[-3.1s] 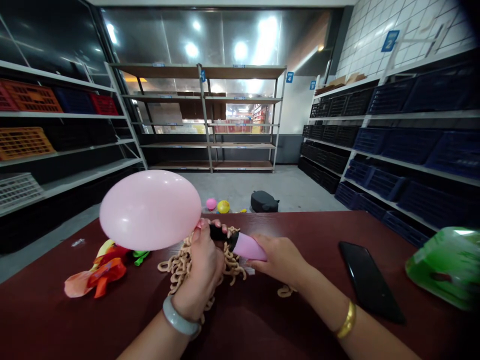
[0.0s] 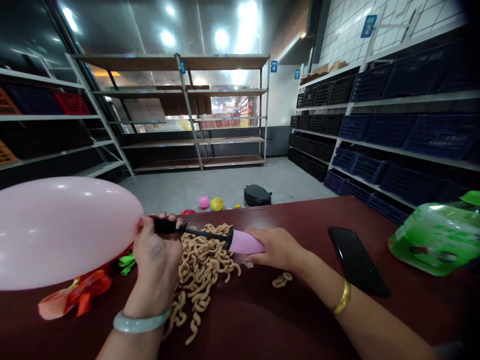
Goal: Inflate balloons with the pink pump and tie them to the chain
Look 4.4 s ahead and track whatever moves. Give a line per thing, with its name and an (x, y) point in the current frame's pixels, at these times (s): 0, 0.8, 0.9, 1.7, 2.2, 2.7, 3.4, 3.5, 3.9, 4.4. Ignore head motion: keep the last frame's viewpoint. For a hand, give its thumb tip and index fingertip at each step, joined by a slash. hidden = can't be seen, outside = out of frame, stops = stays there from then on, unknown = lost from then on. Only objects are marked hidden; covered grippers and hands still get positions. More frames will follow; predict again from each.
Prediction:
pale pink balloon: (64, 232) (141, 210) (130, 208) (75, 220) (114, 208) (55, 227) (127, 205) (120, 206) (40, 234) (114, 210)
left hand: (152, 213)/(155, 218) (204, 221)/(202, 226) (200, 219)/(198, 225) (167, 213)/(172, 218) (193, 217)/(195, 222) (137, 213)/(145, 218) (199, 219)/(200, 225) (195, 218)/(198, 223) (138, 211)/(147, 218) (187, 216)/(191, 222)

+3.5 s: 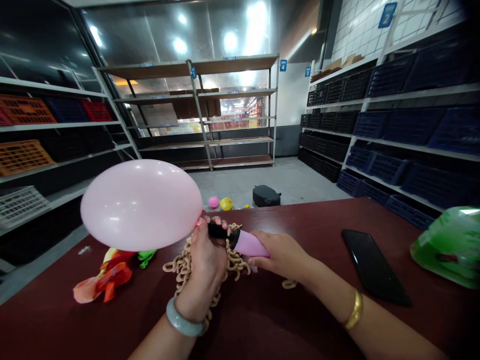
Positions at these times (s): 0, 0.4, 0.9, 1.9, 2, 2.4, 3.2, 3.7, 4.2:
pale pink balloon: (141, 204) (76, 227) (135, 207) (153, 196) (157, 195) (170, 191) (173, 184) (253, 190) (238, 172)
pink and black hand pump: (247, 243) (246, 243) (252, 242) (257, 252) (257, 252) (261, 252) (297, 234) (320, 245) (320, 245)
left hand: (207, 217)/(209, 222) (156, 209)/(163, 216) (199, 214)/(202, 220) (218, 217)/(219, 221) (219, 217)/(220, 220) (228, 219)/(226, 219) (210, 215)/(212, 216) (255, 238)/(258, 247) (241, 227)/(239, 238)
right hand: (251, 262)/(250, 238) (254, 262)/(252, 240) (256, 259)/(255, 238) (255, 263)/(245, 235) (255, 263)/(246, 235) (258, 263)/(249, 238) (297, 239)/(293, 223) (245, 242)/(245, 248) unknown

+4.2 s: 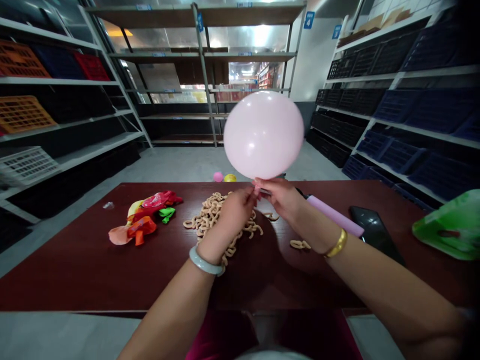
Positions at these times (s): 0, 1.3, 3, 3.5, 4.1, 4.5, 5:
pale pink balloon: (263, 135) (194, 146) (244, 131) (238, 136) (267, 145) (257, 159) (260, 158)
beige chain link piece: hidden (257, 190) hidden hidden (254, 206) (261, 212) (267, 209)
left hand: (261, 190)/(257, 201) (221, 174)/(220, 181) (266, 182)/(258, 185) (261, 181)/(256, 189) (268, 196)/(269, 195) (273, 201)/(272, 202) (270, 205)/(272, 202)

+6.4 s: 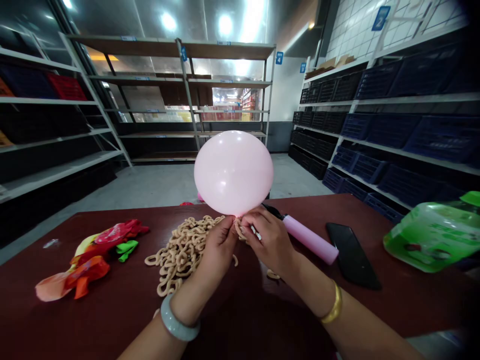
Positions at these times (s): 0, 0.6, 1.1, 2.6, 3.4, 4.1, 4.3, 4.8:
pale pink balloon: (233, 172) (231, 176) (232, 172) (215, 185) hidden hidden hidden hidden
red balloon with white print: (113, 235) (113, 235) (113, 235) (113, 235) (113, 235) (121, 208) (142, 197) (193, 201)
left hand: (241, 224)/(244, 228) (240, 227)/(243, 232) (239, 225)/(242, 231) (221, 212)/(222, 216) (188, 215)/(187, 209) (174, 216)/(171, 208) (153, 212)/(155, 211) (214, 206)/(214, 207)
right hand: (245, 226)/(242, 230) (243, 226)/(238, 221) (244, 220)/(246, 222) (225, 201)/(228, 204) (130, 222)/(131, 215) (127, 198)/(130, 198) (148, 189)/(148, 191) (198, 195)/(204, 199)

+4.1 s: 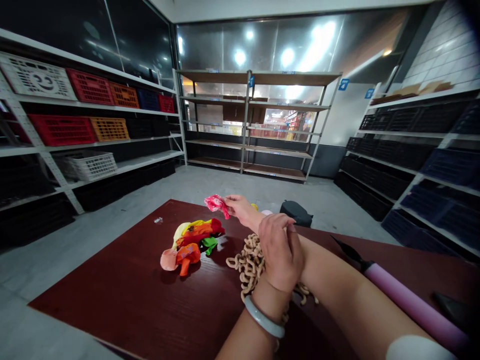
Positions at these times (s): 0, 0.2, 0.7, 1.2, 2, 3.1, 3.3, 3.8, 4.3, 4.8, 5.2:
pink and black hand pump: (405, 297) (405, 297) (405, 297) (375, 284) (328, 262) (341, 265) (341, 265) (338, 267) stops
red balloon with white print: (217, 204) (237, 199) (294, 217) (329, 245) (275, 220) (303, 233) (303, 234) (293, 233) (287, 229) (293, 232) (298, 238)
left hand: (290, 230)/(295, 222) (262, 219)/(261, 218) (313, 228)/(303, 226) (332, 245)/(332, 240) (269, 213)/(280, 216) (315, 232)/(311, 231) (317, 234)/(315, 230) (309, 231)/(301, 223) (304, 223)/(291, 211) (314, 229)/(299, 216) (315, 235)/(308, 228)
right hand: (222, 197)/(220, 196) (241, 193)/(239, 195) (299, 213)/(301, 217) (347, 240)/(341, 230) (324, 273)/(325, 255) (334, 273)/(336, 256) (334, 274)/(337, 256) (333, 277)/(332, 255) stops

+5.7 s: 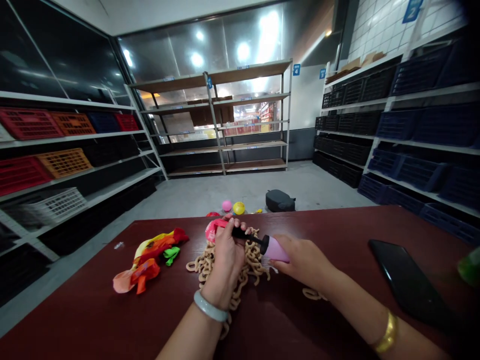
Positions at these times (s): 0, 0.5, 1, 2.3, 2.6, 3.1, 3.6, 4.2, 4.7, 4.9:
pink and black hand pump: (275, 249) (279, 250) (278, 247) (273, 251) (276, 254) (276, 246) (276, 244) (274, 244) (262, 244) (273, 237)
red balloon with white print: (215, 229) (212, 215) (194, 215) (132, 214) (187, 214) (208, 215) (208, 212) (180, 215) (170, 214) (142, 212)
left hand: (237, 218)/(232, 217) (242, 219)/(243, 223) (224, 214)/(224, 220) (184, 206)/(188, 216) (226, 216)/(229, 215) (244, 212)/(249, 228) (241, 202)/(243, 224) (214, 205)/(219, 226) (210, 206)/(214, 227) (190, 200)/(192, 221)
right hand: (274, 260)/(272, 240) (278, 259)/(276, 241) (279, 258)/(278, 240) (270, 271)/(274, 248) (270, 269)/(273, 250) (272, 260)/(277, 244) (271, 258)/(276, 240) (274, 254)/(277, 242) (257, 257)/(263, 238) (274, 252)/(275, 234)

